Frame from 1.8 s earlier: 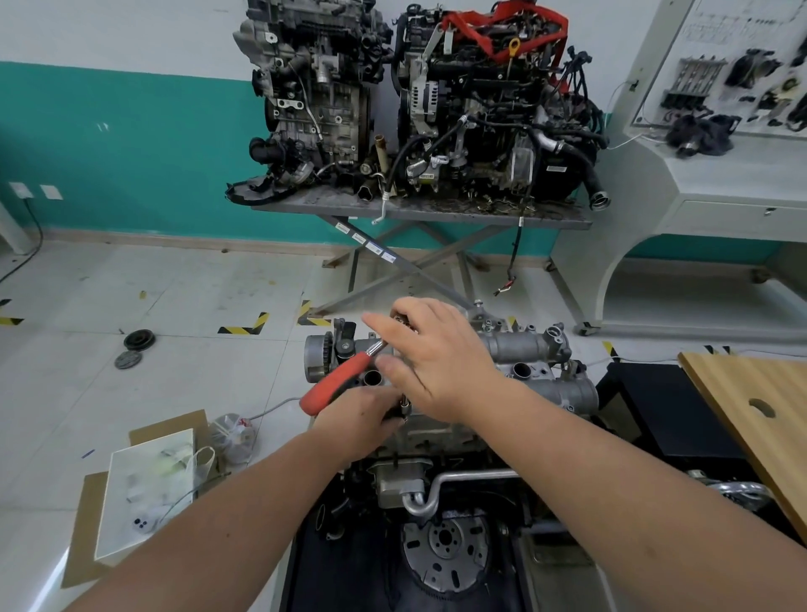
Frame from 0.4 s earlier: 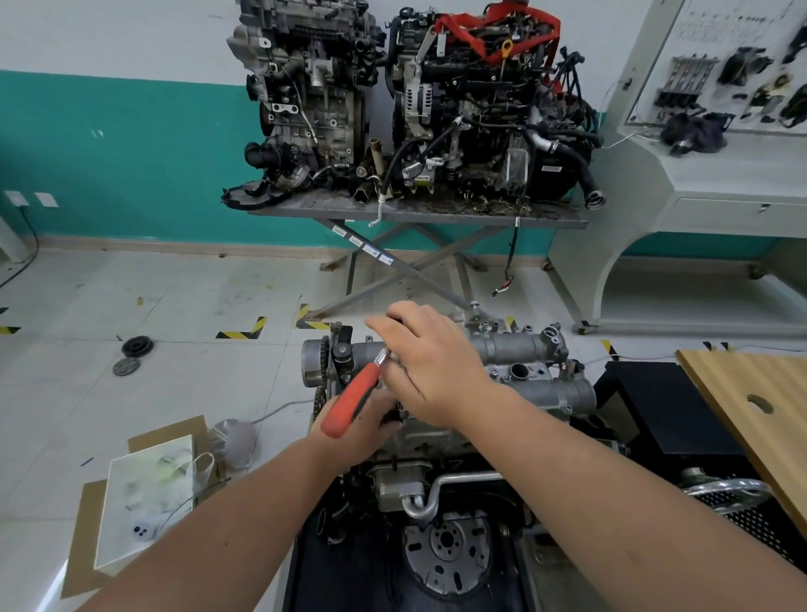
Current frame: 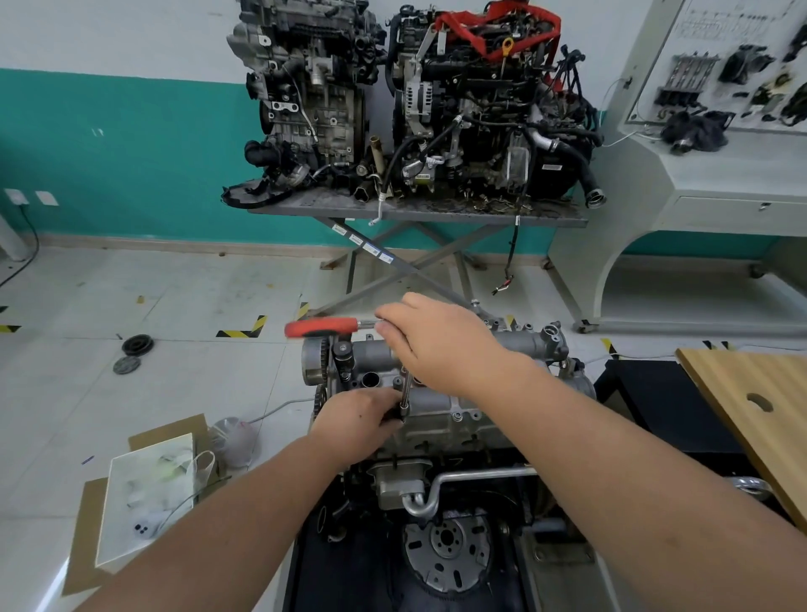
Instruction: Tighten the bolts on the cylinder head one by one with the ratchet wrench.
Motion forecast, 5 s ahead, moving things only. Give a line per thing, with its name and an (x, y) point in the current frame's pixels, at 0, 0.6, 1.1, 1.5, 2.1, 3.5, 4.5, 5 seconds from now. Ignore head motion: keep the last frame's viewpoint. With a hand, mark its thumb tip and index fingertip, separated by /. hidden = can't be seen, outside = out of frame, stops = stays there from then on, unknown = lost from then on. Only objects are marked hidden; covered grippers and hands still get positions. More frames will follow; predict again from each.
red-handled ratchet wrench with extension: (354, 326) (448, 345) (381, 366) (366, 321) (467, 335) (456, 325) (355, 363) (352, 315)
left hand: (400, 415)/(399, 406) (398, 418)/(395, 408) (397, 421)/(396, 407) (400, 416)/(403, 403) (401, 416)/(397, 405) (402, 415)/(397, 406) (398, 432)/(398, 403) (401, 416)/(397, 407)
right hand: (377, 317)/(380, 327) (400, 307)/(382, 288) (393, 353)/(373, 318) (392, 319)/(381, 318) (417, 309)/(400, 294) (390, 314)/(401, 320) (365, 352)/(357, 317) (362, 317)/(385, 344)

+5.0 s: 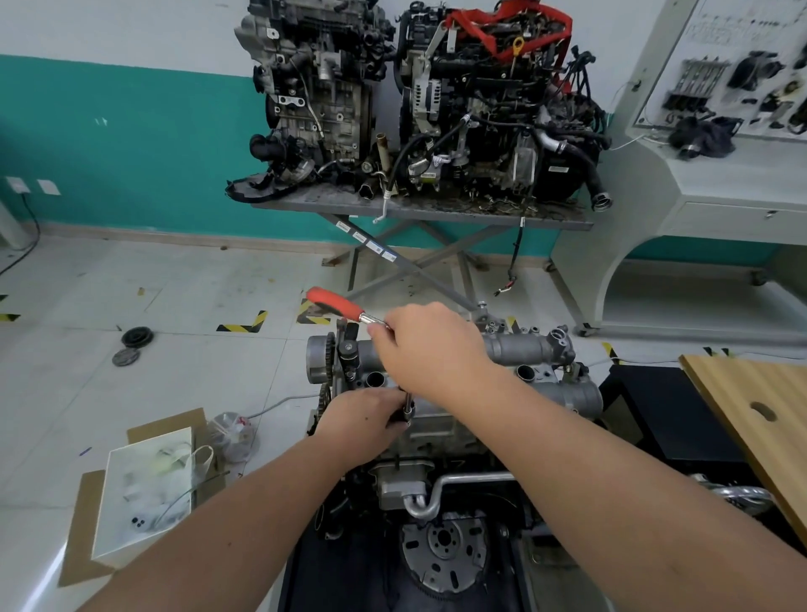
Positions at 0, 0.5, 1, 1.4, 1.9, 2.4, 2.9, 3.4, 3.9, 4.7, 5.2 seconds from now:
red-handled ratchet wrench with extension: (359, 314) (330, 372) (453, 296) (365, 338) (424, 295) (374, 315) (337, 336) (454, 298) (404, 313) (460, 321) (392, 384)
left hand: (405, 417)/(401, 408) (406, 416)/(400, 403) (406, 418)/(412, 398) (405, 418)/(409, 407) (404, 419)/(403, 407) (404, 422)/(405, 412) (403, 420)/(398, 413) (402, 421)/(407, 407) (403, 420)/(394, 414) (405, 424)/(400, 412) (391, 429)/(391, 423)
right hand: (372, 317)/(394, 345) (338, 367)/(364, 365) (433, 308)/(431, 304) (379, 341)/(390, 359) (410, 310)/(400, 313) (380, 330)/(378, 349) (347, 336)/(367, 346) (426, 301)/(423, 305) (378, 325)/(372, 336) (403, 319)/(423, 322) (379, 361)/(368, 340)

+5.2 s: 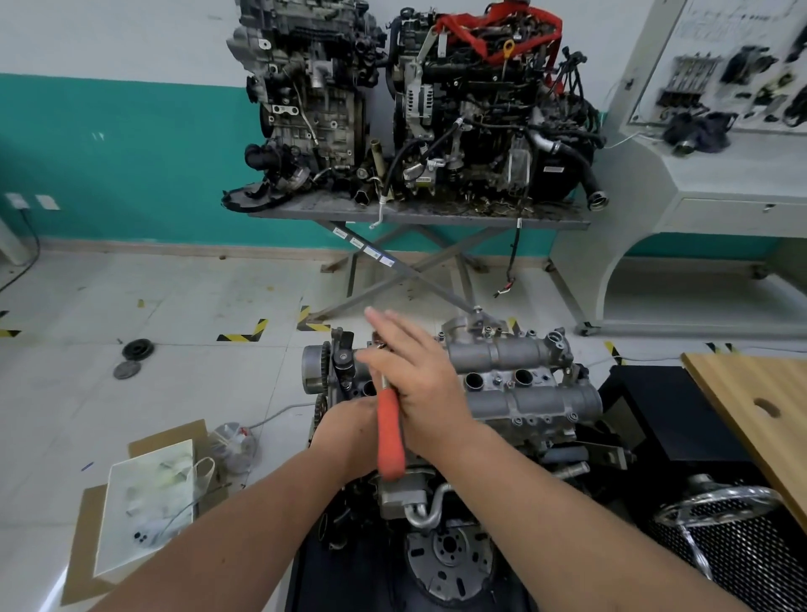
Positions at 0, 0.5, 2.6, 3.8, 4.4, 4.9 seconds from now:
red-handled ratchet wrench with extension: (387, 394) (358, 379) (393, 346) (430, 325) (353, 367) (382, 312)
left hand: (388, 439)/(388, 433) (398, 445)/(396, 412) (430, 336)/(399, 310) (428, 329)/(411, 331) (366, 312)/(387, 301) (433, 311)/(446, 333)
right hand: (372, 372)/(360, 351) (369, 362)/(365, 350) (385, 405)/(393, 405) (390, 419)/(420, 421) (392, 415)/(415, 423) (389, 421)/(392, 423)

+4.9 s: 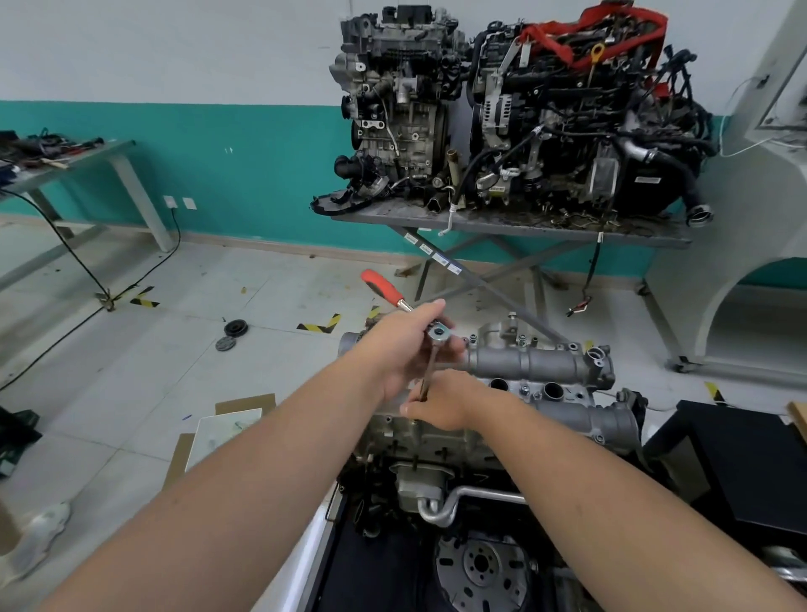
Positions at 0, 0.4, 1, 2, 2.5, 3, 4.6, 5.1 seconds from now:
red-handled ratchet wrench with extension: (401, 303) (427, 294) (457, 342) (438, 307) (468, 371) (364, 339) (397, 302) (463, 376)
left hand: (443, 304)/(453, 327) (421, 304)/(401, 317) (458, 329)/(424, 332) (431, 329)/(432, 338) (474, 352)/(439, 354) (394, 299)/(428, 298) (427, 306)/(432, 316) (449, 350)/(437, 347)
right hand: (400, 406)/(406, 410) (401, 406)/(427, 419) (411, 400)/(425, 414) (397, 401)/(425, 421) unknown

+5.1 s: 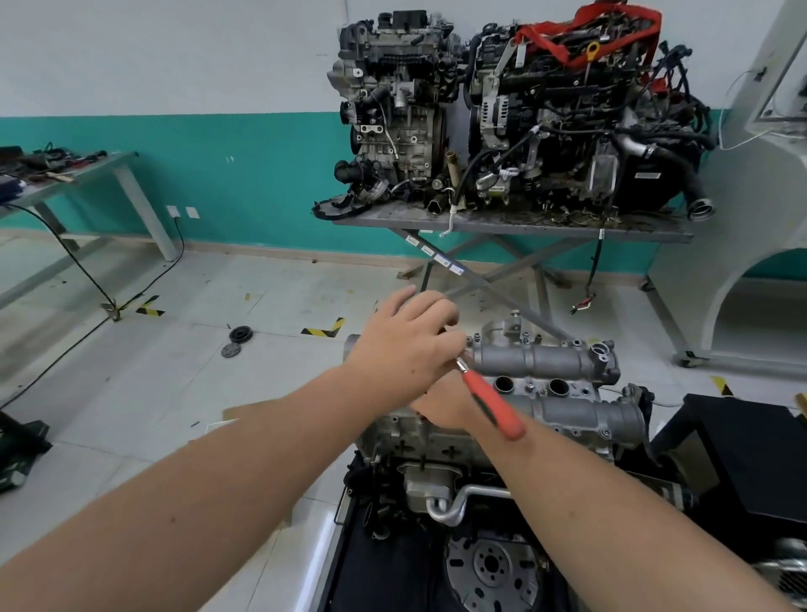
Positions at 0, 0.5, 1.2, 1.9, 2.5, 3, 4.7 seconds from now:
red-handled ratchet wrench with extension: (468, 374) (377, 354) (369, 326) (416, 305) (457, 363) (355, 330) (358, 336)
left hand: (453, 348)/(440, 346) (412, 310)/(427, 310) (423, 319)/(446, 328) (437, 318)/(436, 342) (462, 352)/(431, 351) (379, 304)/(412, 309) (386, 307)/(411, 304)

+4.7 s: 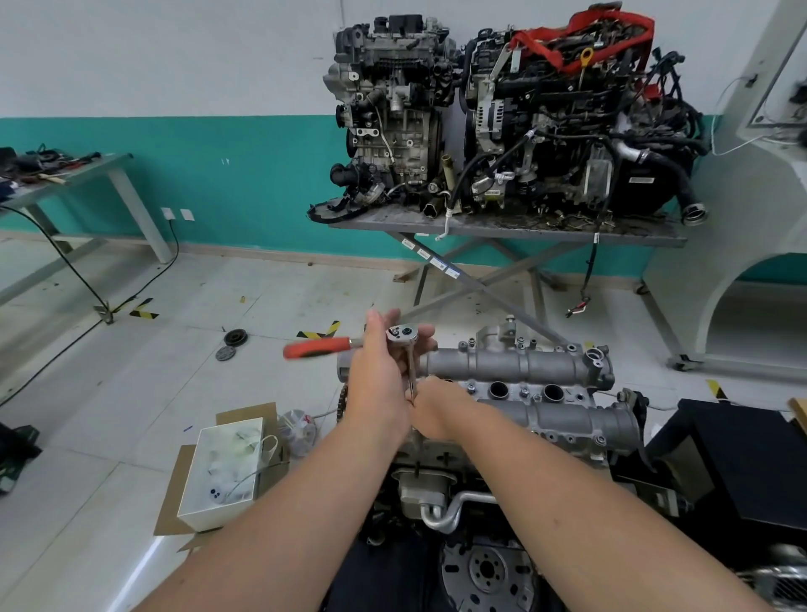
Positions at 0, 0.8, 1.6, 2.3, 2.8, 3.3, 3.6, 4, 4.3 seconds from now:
red-handled ratchet wrench with extension: (351, 342) (441, 365) (400, 306) (480, 375) (361, 358) (429, 306) (471, 345) (401, 348) (345, 351)
left hand: (379, 313)/(405, 310) (431, 346)/(440, 338) (419, 316)/(428, 327) (472, 360)/(446, 356) (376, 309)/(417, 310) (436, 328)/(431, 346) (457, 344)/(431, 346) unknown
right hand: (409, 395)/(410, 413) (400, 398)/(412, 407) (413, 395)/(410, 404) (410, 389)/(413, 393) (406, 396)/(416, 407) (406, 406)/(416, 408) (408, 390)/(410, 389) unknown

